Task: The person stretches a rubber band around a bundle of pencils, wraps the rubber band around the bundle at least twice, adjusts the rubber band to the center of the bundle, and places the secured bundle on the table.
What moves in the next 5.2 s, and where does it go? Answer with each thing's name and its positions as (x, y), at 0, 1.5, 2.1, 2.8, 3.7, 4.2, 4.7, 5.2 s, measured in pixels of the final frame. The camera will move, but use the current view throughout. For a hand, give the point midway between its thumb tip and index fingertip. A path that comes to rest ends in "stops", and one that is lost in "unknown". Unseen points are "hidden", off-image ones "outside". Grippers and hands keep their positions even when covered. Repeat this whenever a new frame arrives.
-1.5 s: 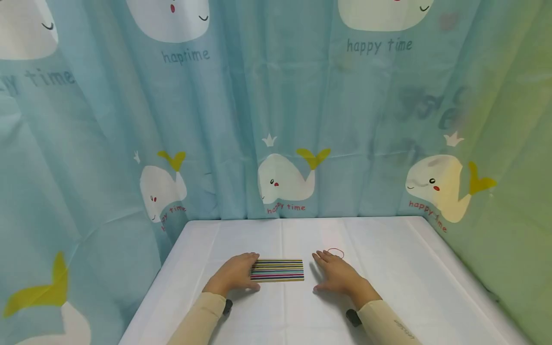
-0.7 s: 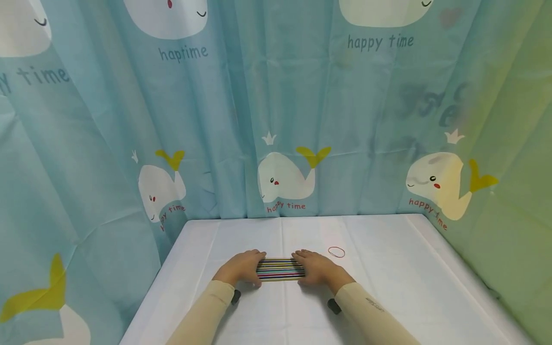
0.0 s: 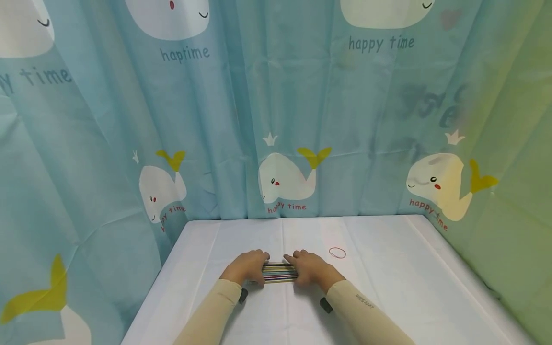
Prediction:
bundle of colored pencils: (279, 272) (278, 279) (279, 281) (280, 265) (281, 253) (282, 246) (283, 240) (285, 246)
left hand: (265, 273) (265, 284) (264, 287) (268, 265) (271, 245) (273, 242) (268, 238) (278, 240)
right hand: (291, 271) (295, 282) (296, 287) (294, 271) (294, 257) (300, 243) (309, 222) (307, 223)

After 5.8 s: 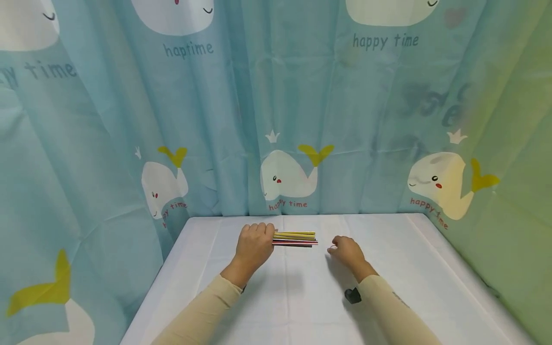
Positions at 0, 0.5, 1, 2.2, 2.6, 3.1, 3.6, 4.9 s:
bundle of colored pencils: (281, 239) (279, 238) (279, 235) (285, 236) (289, 231) (283, 231) (284, 227) (286, 241)
red rubber band: (336, 248) (333, 247) (332, 241) (308, 239) (288, 242) (289, 250) (295, 240) (300, 242)
right hand: (332, 248) (334, 249) (331, 233) (305, 233) (285, 243) (277, 271) (316, 242) (308, 243)

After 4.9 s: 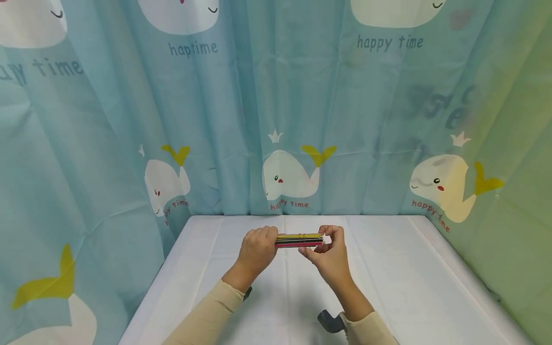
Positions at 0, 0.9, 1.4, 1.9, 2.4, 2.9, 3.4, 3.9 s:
bundle of colored pencils: (287, 241) (284, 232) (287, 235) (288, 236) (283, 227) (288, 228) (288, 227) (288, 237)
red rubber band: (302, 241) (299, 230) (302, 234) (302, 231) (294, 233) (303, 230) (307, 226) (307, 232)
right hand: (309, 243) (302, 239) (303, 238) (305, 238) (298, 256) (316, 231) (333, 230) (330, 221)

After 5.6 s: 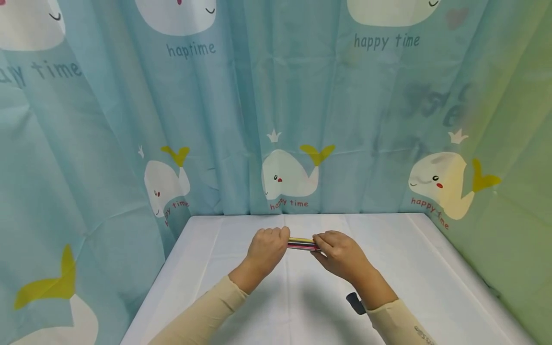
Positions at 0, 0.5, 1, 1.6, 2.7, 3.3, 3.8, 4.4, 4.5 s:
bundle of colored pencils: (298, 243) (299, 244) (301, 242) (304, 242) (302, 245) (303, 250) (309, 253) (303, 250) (303, 253)
red rubber band: (314, 245) hidden hidden (319, 241) hidden hidden hidden (305, 250) (305, 253)
left hand: (282, 239) (287, 237) (289, 236) (287, 242) (287, 242) (288, 246) (295, 250) (289, 248) (288, 250)
right hand: (313, 245) (306, 248) (310, 245) (319, 241) (309, 246) (307, 250) stops

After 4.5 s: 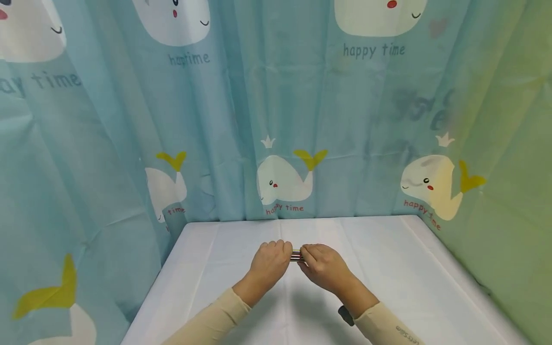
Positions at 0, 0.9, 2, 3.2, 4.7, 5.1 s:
bundle of colored pencils: (298, 256) (292, 253) (292, 264) (290, 270) stops
red rubber band: (300, 255) (292, 253) (293, 264) (290, 270) stops
left hand: (283, 252) (281, 253) (279, 269) (272, 256) (269, 249) (271, 251)
right hand: (301, 254) (301, 253) (305, 267) (309, 252) (310, 261) (305, 262)

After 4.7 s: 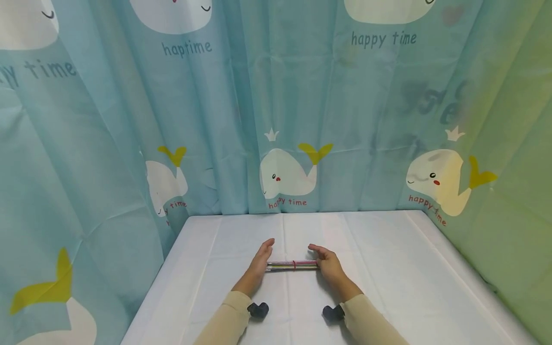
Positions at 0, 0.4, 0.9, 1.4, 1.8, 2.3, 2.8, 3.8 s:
left hand: (272, 244) (274, 246) (265, 243) (265, 236) (268, 238) (259, 241) (263, 242) (269, 267)
right hand: (314, 257) (308, 257) (320, 242) (319, 234) (318, 236) (327, 242) (320, 245) (317, 267)

